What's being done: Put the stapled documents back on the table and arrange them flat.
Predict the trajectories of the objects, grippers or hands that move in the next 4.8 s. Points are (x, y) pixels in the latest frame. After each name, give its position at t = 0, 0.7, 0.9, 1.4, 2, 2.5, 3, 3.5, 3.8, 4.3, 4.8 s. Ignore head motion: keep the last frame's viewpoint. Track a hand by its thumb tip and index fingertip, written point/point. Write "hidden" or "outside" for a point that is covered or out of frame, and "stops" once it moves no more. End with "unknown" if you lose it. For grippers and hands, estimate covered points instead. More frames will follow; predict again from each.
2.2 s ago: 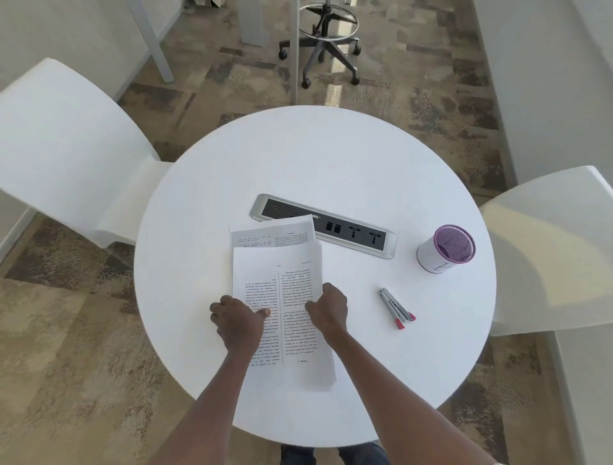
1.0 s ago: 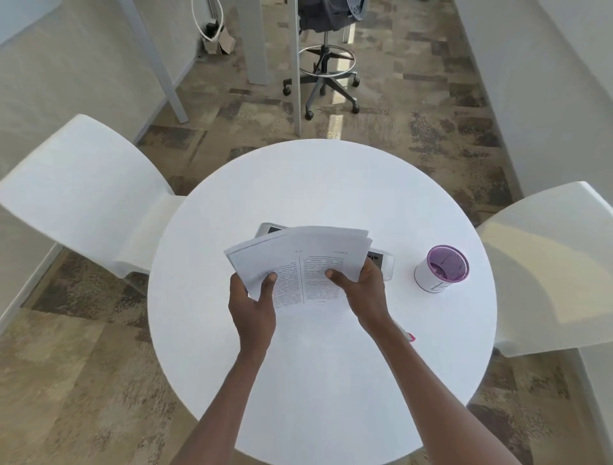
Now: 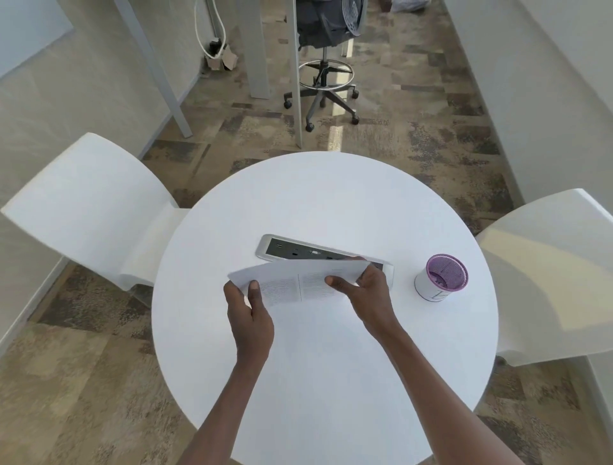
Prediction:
stack of printed papers: (299, 284) (302, 280) (303, 282) (310, 282) (312, 303) (322, 300) (315, 301) (307, 310) (307, 316) (305, 313) (319, 276)
small silver and pink stapler: (402, 340) (402, 340) (402, 340) (402, 340) (402, 340) (402, 340) (402, 340) (395, 333) (395, 331) (406, 275) (397, 217)
left hand: (250, 285)/(251, 294) (249, 292)/(255, 302) (253, 295)/(258, 304) (256, 275)/(260, 295) (293, 261)/(287, 282) (318, 248)/(315, 239) (314, 249)/(312, 243) (312, 260)/(311, 255) (314, 265)/(312, 262) (306, 253)/(305, 248) (318, 237)/(318, 233)
right hand: (328, 278)/(333, 268) (329, 283)/(330, 267) (329, 287)/(331, 273) (337, 286)/(338, 271) (336, 234)/(336, 217) (342, 240)/(340, 231) (374, 246)/(371, 239) (392, 346)/(400, 341) (394, 338)/(397, 338) (392, 268)/(384, 272) (387, 215)/(374, 216)

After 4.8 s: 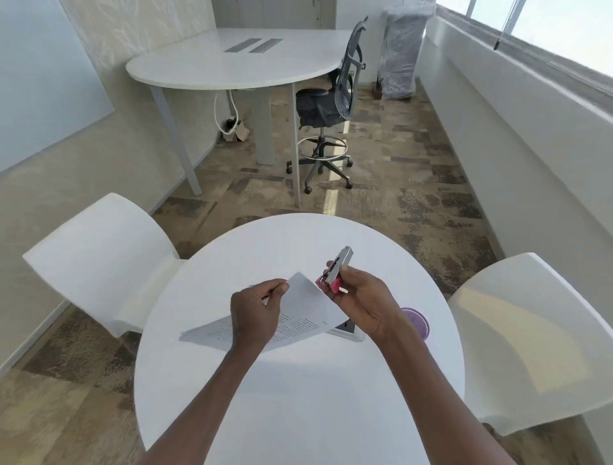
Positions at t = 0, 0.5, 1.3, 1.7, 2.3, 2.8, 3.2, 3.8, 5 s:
stack of printed papers: (281, 319) (283, 319) (279, 319) (280, 321) (280, 313) (276, 316) (283, 322) (288, 321) (288, 390)
small silver and pink stapler: (336, 269) (327, 248) (319, 255) (320, 255) (354, 254) (367, 360) (371, 377) hidden (372, 384)
left hand: (282, 285)/(282, 282) (284, 271)/(282, 264) (286, 270)/(285, 262) (290, 272)/(287, 262) (269, 270)/(269, 266) (257, 283)/(257, 280) (255, 288)/(256, 285) (252, 285)/(255, 282) (243, 405)/(252, 396)
right hand: (337, 269)/(326, 269) (324, 255)/(321, 241) (315, 262)/(311, 250) (320, 264)/(314, 252) (350, 255)/(343, 258) (369, 371)/(369, 376) (370, 385)/(376, 388) (312, 362)/(317, 332) (329, 408)/(336, 382)

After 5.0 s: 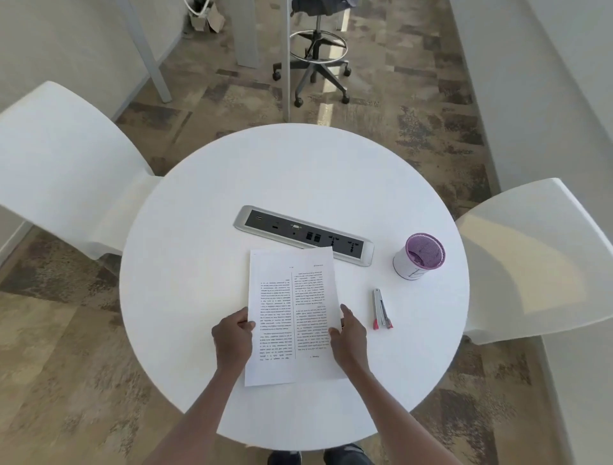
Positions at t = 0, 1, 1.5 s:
left hand: (246, 330)/(254, 321) (245, 343)/(245, 312) (250, 335)/(238, 307)
right hand: (336, 332)/(342, 308) (327, 346)/(333, 323) (326, 336)/(340, 313)

